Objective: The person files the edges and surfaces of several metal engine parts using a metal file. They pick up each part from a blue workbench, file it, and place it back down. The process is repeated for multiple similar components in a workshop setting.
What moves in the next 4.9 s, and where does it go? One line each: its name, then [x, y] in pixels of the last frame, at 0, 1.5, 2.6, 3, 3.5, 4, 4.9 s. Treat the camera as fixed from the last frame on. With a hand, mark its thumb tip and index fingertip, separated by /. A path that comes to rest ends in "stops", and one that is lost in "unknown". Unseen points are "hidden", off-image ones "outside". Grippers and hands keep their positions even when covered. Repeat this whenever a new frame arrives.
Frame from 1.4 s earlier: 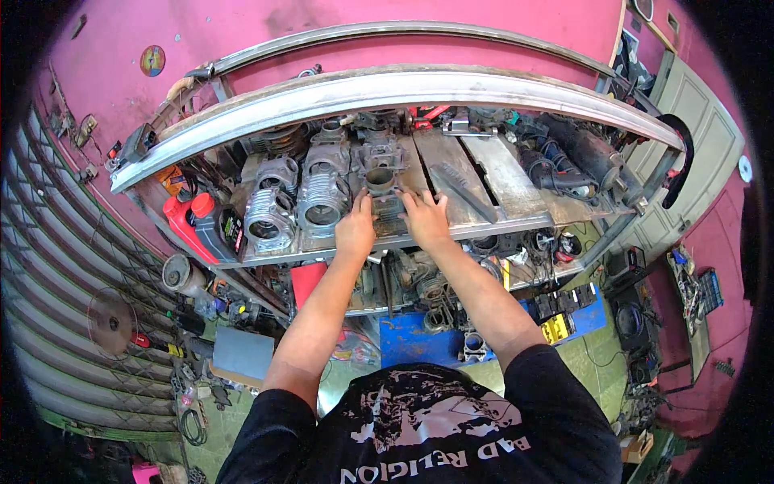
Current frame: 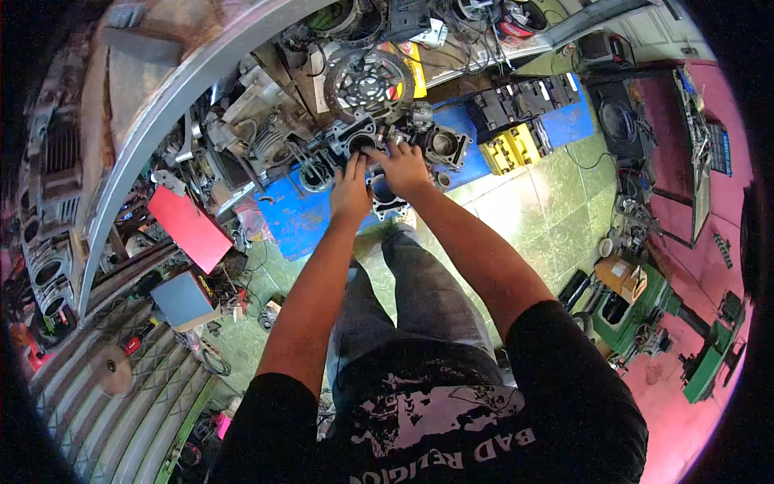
silver engine cylinder block: [358, 140] [308, 228] [342, 281] [162, 218] [132, 86] [167, 34] [123, 46]
long dark file-like wire brush: [143, 42] [143, 42] [143, 42] [131, 31] outside outside [79, 72]
left hand: [368, 187]/[361, 157] [314, 254]/[313, 250] [358, 312]/[291, 265] [136, 233]/[124, 190] [82, 88]/[112, 91] [107, 35]/[135, 76] [146, 82]/[109, 97]
right hand: [387, 168]/[372, 151] [326, 244]/[322, 238] [347, 254]/[329, 229] [143, 84]/[164, 47] outside [260, 30]/outside [108, 95]/[80, 59]

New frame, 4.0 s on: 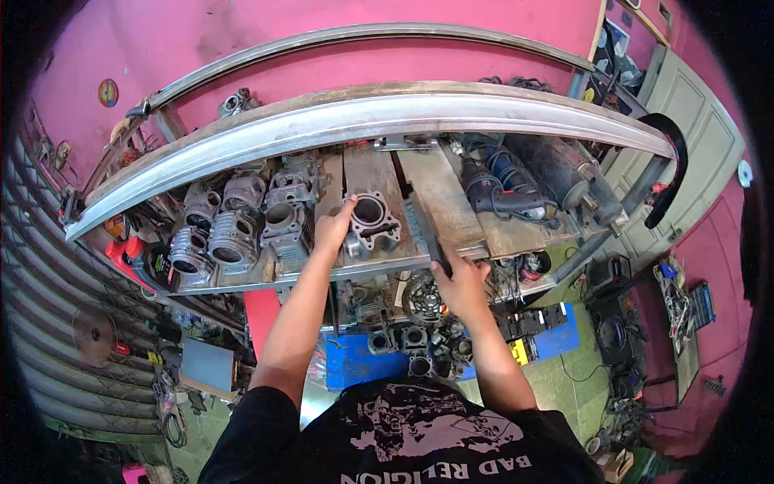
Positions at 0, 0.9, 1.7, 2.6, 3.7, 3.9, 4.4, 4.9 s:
long dark file-like wire brush: [427, 236] [367, 221] [380, 201] [395, 212] [369, 229] [365, 215] [407, 237] [425, 236]
left hand: [353, 197]/[336, 222] [366, 244]/[346, 232] [369, 242]/[346, 233] [369, 241]/[346, 231] [368, 244]/[345, 234] [368, 247]/[346, 236] [373, 242]/[356, 220] [360, 239]/[367, 207]
right hand: [432, 267]/[441, 241] [384, 250]/[378, 223] [381, 236]/[381, 209] [392, 259]/[389, 230] [382, 268]/[376, 235] [376, 253]/[375, 221] [419, 273]/[417, 242] [452, 267]/[439, 240]

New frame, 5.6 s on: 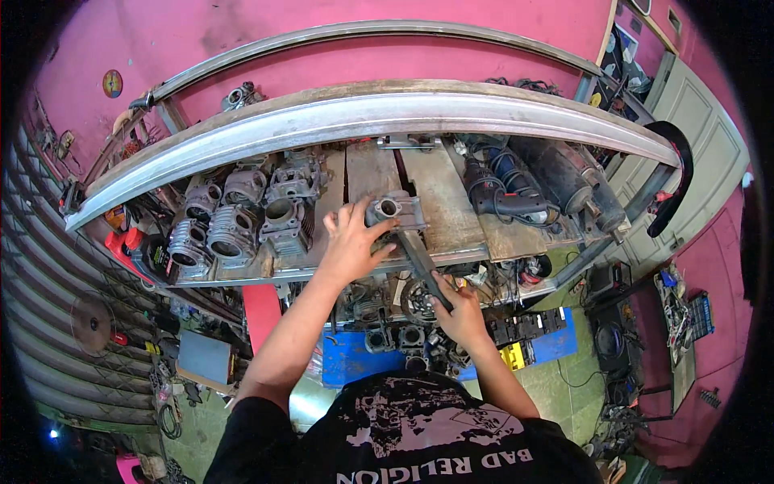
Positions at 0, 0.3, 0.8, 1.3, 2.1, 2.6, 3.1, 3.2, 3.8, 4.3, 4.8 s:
silver engine cylinder block: [393, 215] [391, 219] [385, 222] [387, 223] [386, 223] [390, 217] [383, 215] [391, 211] [384, 211] [364, 213] [364, 213]
long dark file-like wire brush: [423, 269] [450, 274] [412, 233] [425, 235] [411, 233] [432, 243] [417, 233] [394, 224] [416, 227] [387, 213] [369, 199]
left hand: [386, 249]/[394, 216] [385, 243]/[372, 202] [383, 246]/[372, 204] [383, 246]/[372, 204] [382, 245]/[370, 205] [382, 247]/[366, 203] [379, 239]/[361, 208] [387, 239]/[367, 206] [374, 236]/[360, 195] [363, 224]/[339, 192] [364, 228]/[341, 191]
right hand: [434, 302]/[435, 273] [459, 307]/[465, 274] [429, 271]/[436, 237] [431, 272]/[435, 238] [424, 280]/[427, 243] [430, 289]/[439, 253] [426, 279]/[429, 241] [412, 268]/[411, 229] [420, 274]/[427, 236] [400, 261]/[396, 224] [381, 236]/[380, 204]

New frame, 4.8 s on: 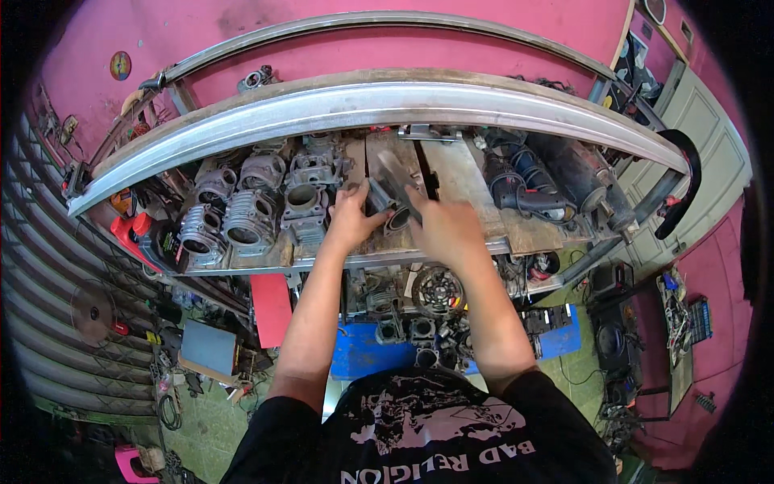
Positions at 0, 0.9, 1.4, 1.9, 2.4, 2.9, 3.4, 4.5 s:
silver engine cylinder block: [389, 202] [397, 196] [400, 197] [398, 199] [392, 200] [392, 197] [402, 210] [381, 219]
long dark file-like wire brush: [402, 188] [402, 173] [406, 182] [412, 188] [405, 200] [421, 190] [439, 215] [406, 207]
left hand: [390, 216]/[366, 179] [397, 212]/[373, 175] [395, 212]/[372, 174] [393, 213]/[369, 176] [390, 211]/[368, 177] [402, 209]/[376, 176] [400, 232]/[396, 191] [380, 243]/[360, 209]
right hand: [413, 225]/[411, 193] [420, 215]/[416, 181] [422, 212]/[421, 179] [423, 233]/[420, 192] [425, 238]/[409, 209] [430, 228]/[429, 193] [442, 249]/[450, 213] [420, 256]/[416, 217]

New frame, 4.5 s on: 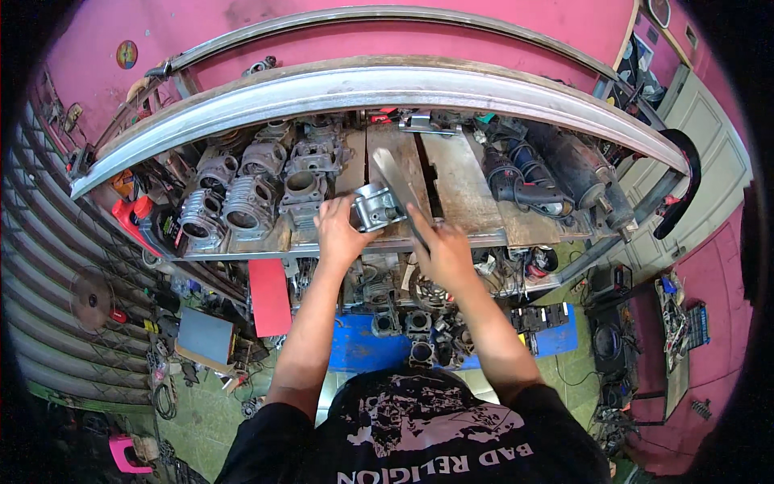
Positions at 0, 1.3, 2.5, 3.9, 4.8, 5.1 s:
silver engine cylinder block: [377, 207] [390, 206] [409, 194] [404, 209] [403, 206] [407, 199]
long dark file-like wire brush: [402, 195] [426, 209] [445, 208] [415, 222] [430, 219] [465, 253]
left hand: [375, 231]/[356, 197] [376, 228]/[362, 191] [403, 213]/[403, 161] [398, 226]/[383, 185] [400, 232]/[383, 188] [403, 223]/[384, 182]
right hand: [414, 244]/[411, 205] [465, 233]/[441, 215] [447, 236]/[457, 213] [432, 266]/[425, 228] [444, 266]/[443, 234] [468, 295]/[472, 264]

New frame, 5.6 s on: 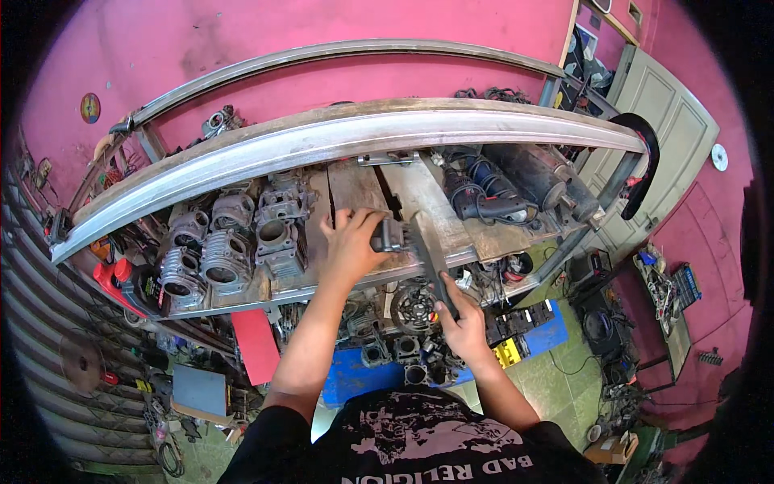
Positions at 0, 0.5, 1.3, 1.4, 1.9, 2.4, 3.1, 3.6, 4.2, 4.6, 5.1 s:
silver engine cylinder block: [385, 236] [375, 244] [386, 257] [383, 256] [380, 258] [385, 252] [390, 247] [389, 249] stops
long dark file-like wire brush: [433, 261] [406, 258] [410, 248] [408, 263] [406, 276] [374, 249] [369, 241] [380, 248] [390, 285] [413, 275] [415, 227]
left hand: [393, 257]/[384, 216] [371, 266]/[360, 225] [390, 280]/[381, 246] [387, 277]/[378, 245] [382, 288]/[360, 258] [375, 282]/[361, 268] [379, 279]/[370, 269] [379, 279]/[368, 270] [377, 283]/[367, 265] [377, 282]/[366, 262] [368, 283]/[357, 258]
right hand: [439, 302]/[445, 271] [418, 300]/[416, 264] [413, 296]/[417, 261] [416, 302]/[418, 269] [414, 314]/[415, 283] [382, 282]/[384, 248] [376, 277]/[385, 243] [388, 291]/[391, 255] [388, 324]/[401, 289] [403, 314]/[416, 280] [426, 255]/[426, 225]

